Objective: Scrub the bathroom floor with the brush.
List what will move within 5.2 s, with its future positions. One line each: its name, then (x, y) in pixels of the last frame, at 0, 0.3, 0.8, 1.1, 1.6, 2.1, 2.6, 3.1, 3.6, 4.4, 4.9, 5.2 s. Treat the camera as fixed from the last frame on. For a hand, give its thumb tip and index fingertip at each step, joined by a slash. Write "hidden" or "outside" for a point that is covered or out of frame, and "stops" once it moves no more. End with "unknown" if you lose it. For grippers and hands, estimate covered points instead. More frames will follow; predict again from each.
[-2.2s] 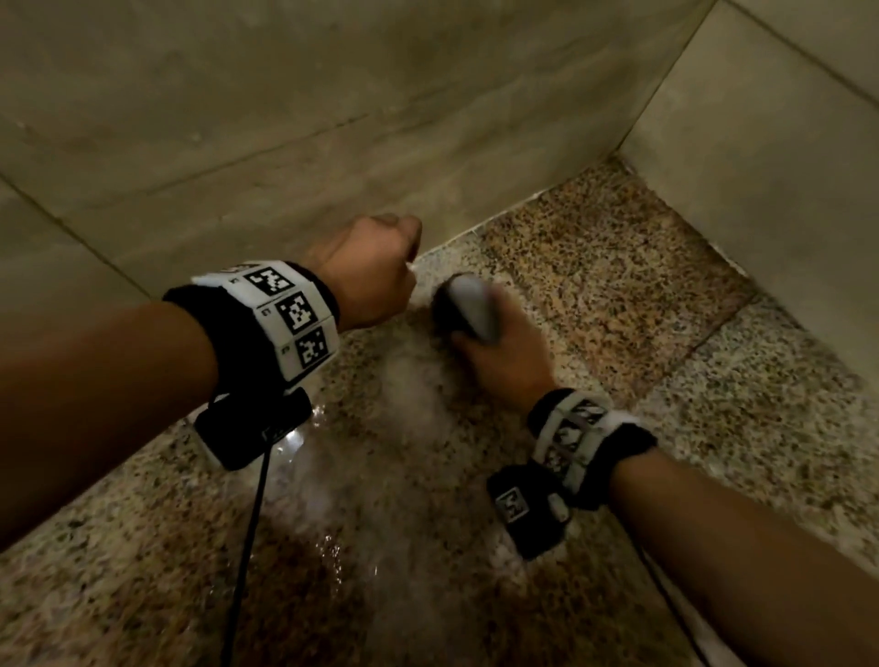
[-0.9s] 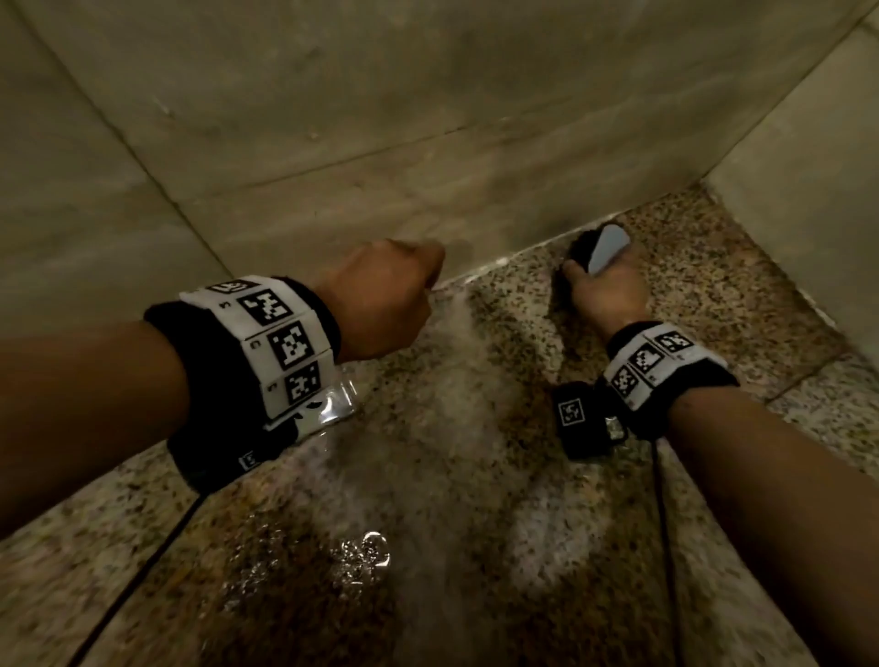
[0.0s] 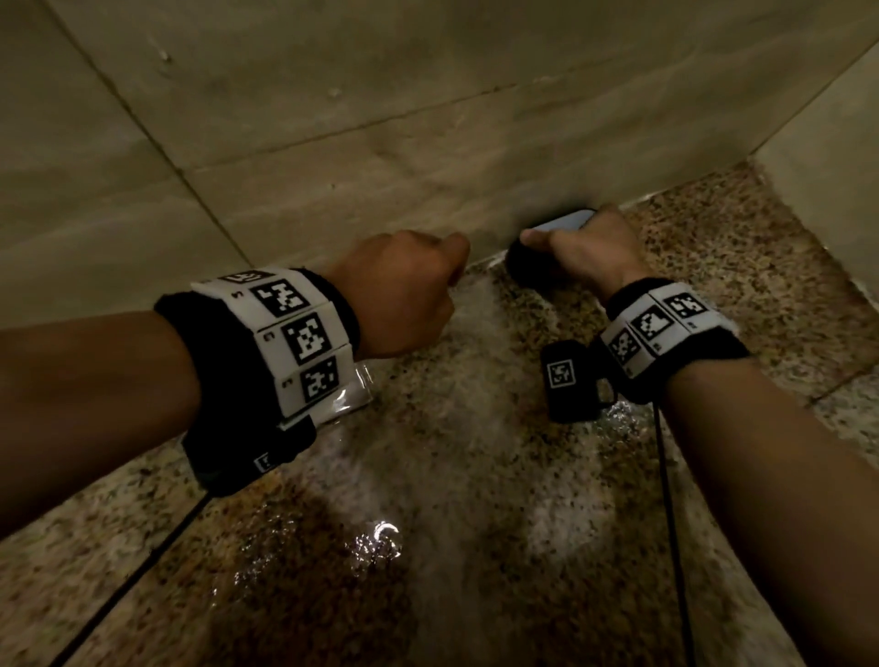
black and grey oval scrub brush: (552, 245) (484, 273) (499, 263) (573, 248) (488, 277) (512, 271) (625, 233) (431, 300) (390, 318) (341, 327) (650, 328) (418, 345)
left hand: (453, 284)/(455, 265) (459, 274)/(468, 257) (475, 283)/(468, 255) (540, 286)/(550, 263) (472, 290)/(467, 265) (453, 276)/(451, 260) (419, 275)/(429, 264) (425, 299)/(427, 284) (264, 359)/(246, 354) (240, 381)/(223, 369) (488, 323)/(469, 313) (409, 346)/(387, 335)
right hand: (511, 222)/(561, 221) (455, 283)/(482, 265) (486, 233)/(511, 244) (562, 218)/(609, 221) (481, 297)/(498, 257) (492, 277)/(519, 253) (600, 234)/(651, 226) (408, 323)/(413, 297) (372, 333)/(417, 302) (312, 345)/(364, 310) (625, 322)/(693, 308) (393, 364)/(438, 324)

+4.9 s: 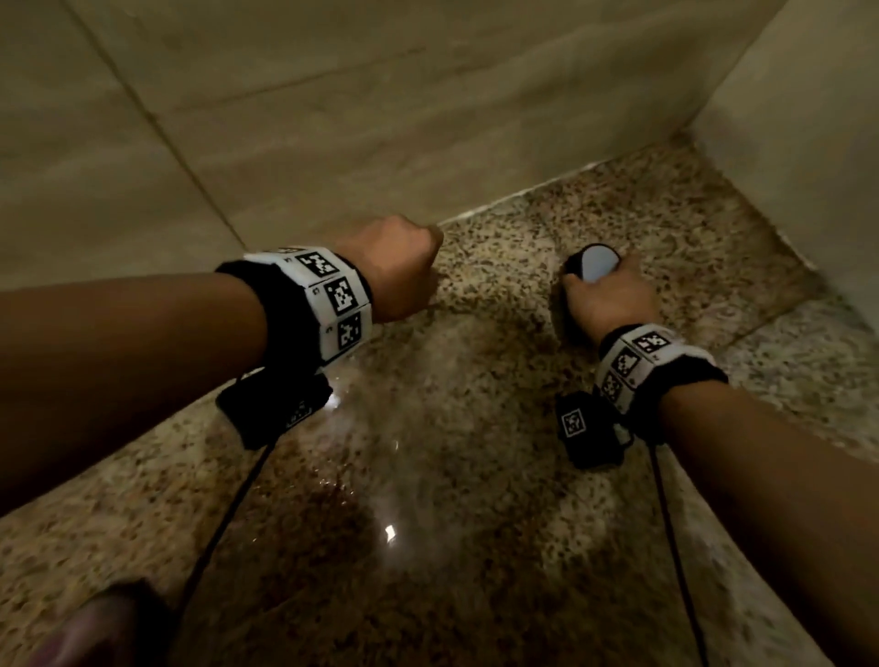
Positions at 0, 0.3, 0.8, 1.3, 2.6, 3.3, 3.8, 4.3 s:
black and grey oval scrub brush: (591, 278) (381, 297) (533, 331) (308, 325) (208, 403) (269, 302) (282, 293) (416, 289)
left hand: (432, 263)/(418, 258) (366, 287)/(348, 280) (252, 303)/(244, 285) (273, 310)/(272, 287) (194, 279)/(180, 259) (181, 281)/(183, 257) (269, 196)/(277, 172) (328, 265)/(338, 243)
right hand: (566, 271)/(629, 258) (357, 311)/(400, 280) (510, 322)/(585, 298) (275, 320)/(350, 290) (206, 437)/(210, 368) (254, 325)/(272, 284) (268, 323)/(299, 288) (396, 308)/(438, 282)

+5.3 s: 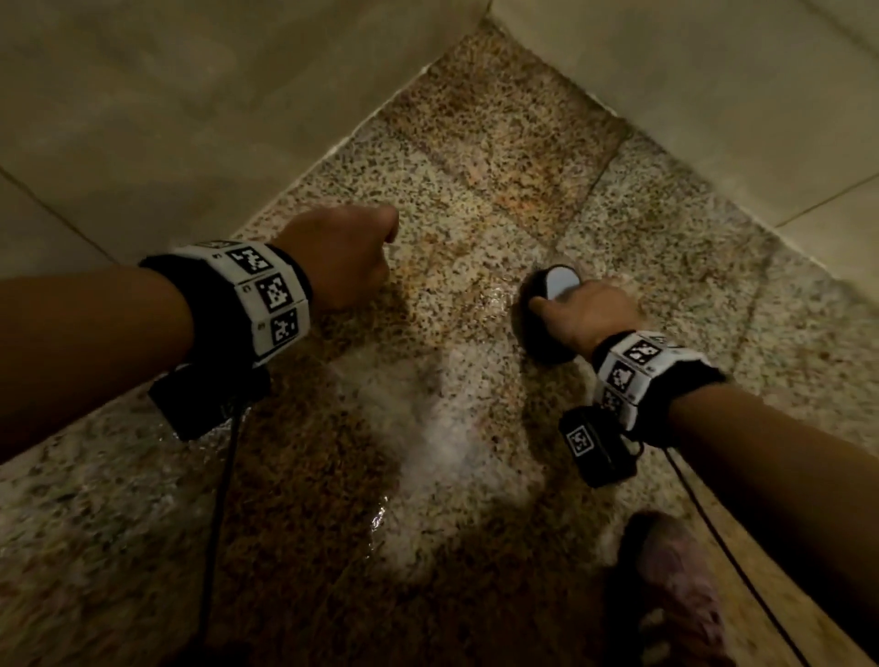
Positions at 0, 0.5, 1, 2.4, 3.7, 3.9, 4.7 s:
black and grey oval scrub brush: (549, 305) (487, 262) (653, 359) (652, 320) (589, 248) (494, 268) (472, 346)
left hand: (383, 247)/(386, 233) (421, 246)/(428, 223) (593, 286)/(603, 250) (540, 271)/(545, 266) (450, 239)/(457, 234) (443, 237)/(447, 229) (475, 306)/(479, 304)
right hand: (528, 291)/(566, 320) (458, 263)/(488, 285) (641, 357)/(656, 369) (634, 329)/(673, 320) (577, 265)/(615, 247) (490, 294)/(510, 257) (456, 369)/(481, 335)

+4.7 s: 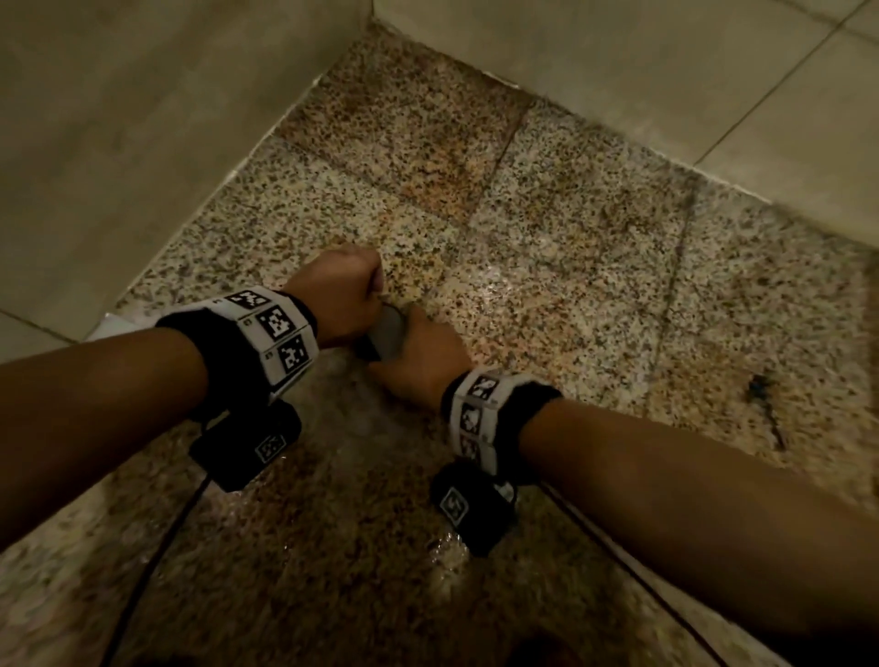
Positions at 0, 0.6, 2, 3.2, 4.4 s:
black and grey oval scrub brush: (383, 333) (447, 346) (720, 339) (439, 314) (632, 419)
left hand: (375, 293)/(378, 291) (474, 281)/(473, 273) (530, 273)/(523, 263) (432, 267)/(429, 240) (535, 329)/(540, 312)
right hand: (368, 357)/(394, 321) (434, 369)/(470, 330) (697, 339)/(754, 353) (422, 334)/(443, 302) (601, 401)/(629, 429)

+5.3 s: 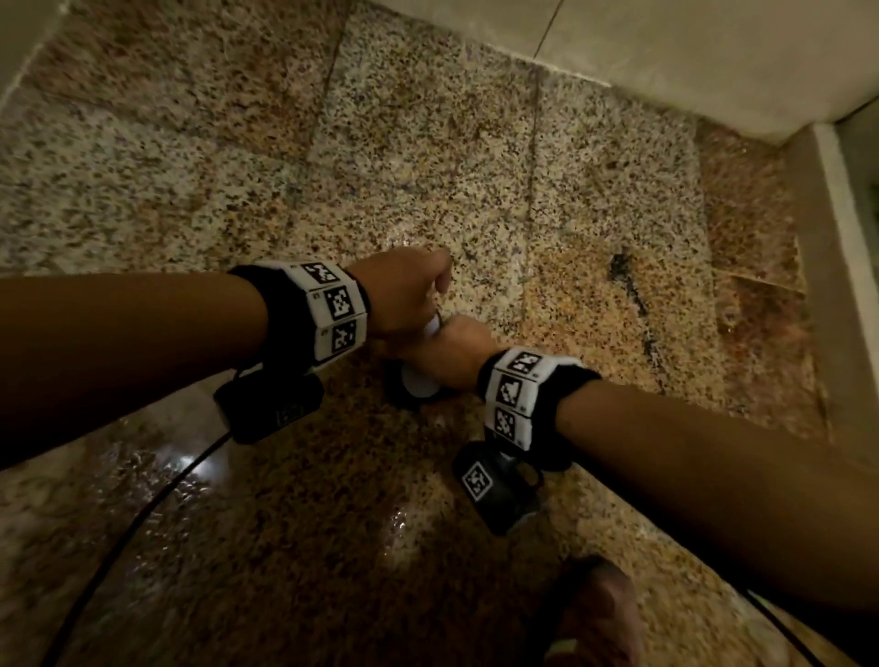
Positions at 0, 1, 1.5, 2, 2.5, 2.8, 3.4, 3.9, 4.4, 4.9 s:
black and grey oval scrub brush: (419, 364) (551, 430) (534, 416) (493, 426) (476, 440) (506, 468) (505, 384) (353, 355) (281, 389) (301, 387)
left hand: (425, 303)/(437, 289) (456, 317)/(466, 317) (483, 331)/(493, 332) (490, 333)/(499, 333) (479, 344)/(488, 344) (445, 352)/(451, 346) (353, 296)/(352, 295) (293, 298)/(294, 288) (277, 295)/(280, 291) (224, 295)/(227, 289)
right hand: (391, 342)/(430, 355) (519, 416)/(560, 429) (505, 403)/(535, 436) (463, 411)/(488, 425) (452, 425)/(479, 444) (471, 456)/(515, 476) (467, 371)/(506, 388) (313, 341)/(361, 361) (225, 381)/(286, 394) (250, 378)/(323, 386)

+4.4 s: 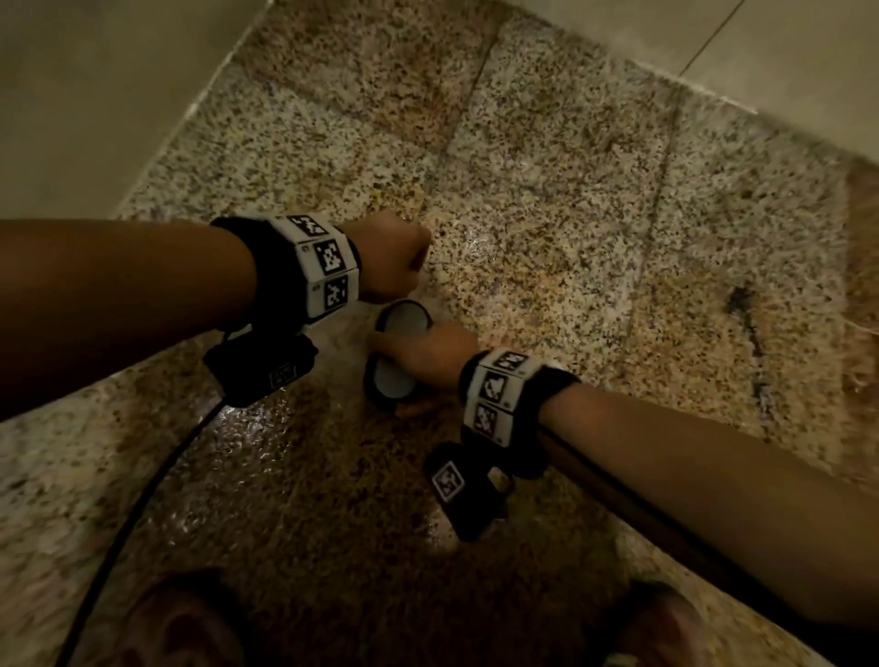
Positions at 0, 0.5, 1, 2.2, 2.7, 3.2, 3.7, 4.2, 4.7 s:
black and grey oval scrub brush: (398, 353) (415, 355) (418, 302) (346, 223) (373, 284) (423, 310) (368, 333) (313, 327) (203, 313)
left hand: (413, 269)/(413, 265) (370, 260)/(370, 256) (294, 204)/(291, 212) (233, 169)/(227, 159) (269, 189)/(263, 182) (246, 219)/(243, 211) (215, 209)/(209, 202) (217, 206)/(215, 203) (90, 190)/(101, 196)
right hand: (359, 336)/(398, 359) (377, 338)/(430, 360) (382, 292)/(430, 309) (303, 202)/(349, 236) (332, 261)/(383, 273) (387, 307)/(429, 314) (321, 324)/(375, 340) (282, 313)/(330, 330) (143, 301)/(212, 318)

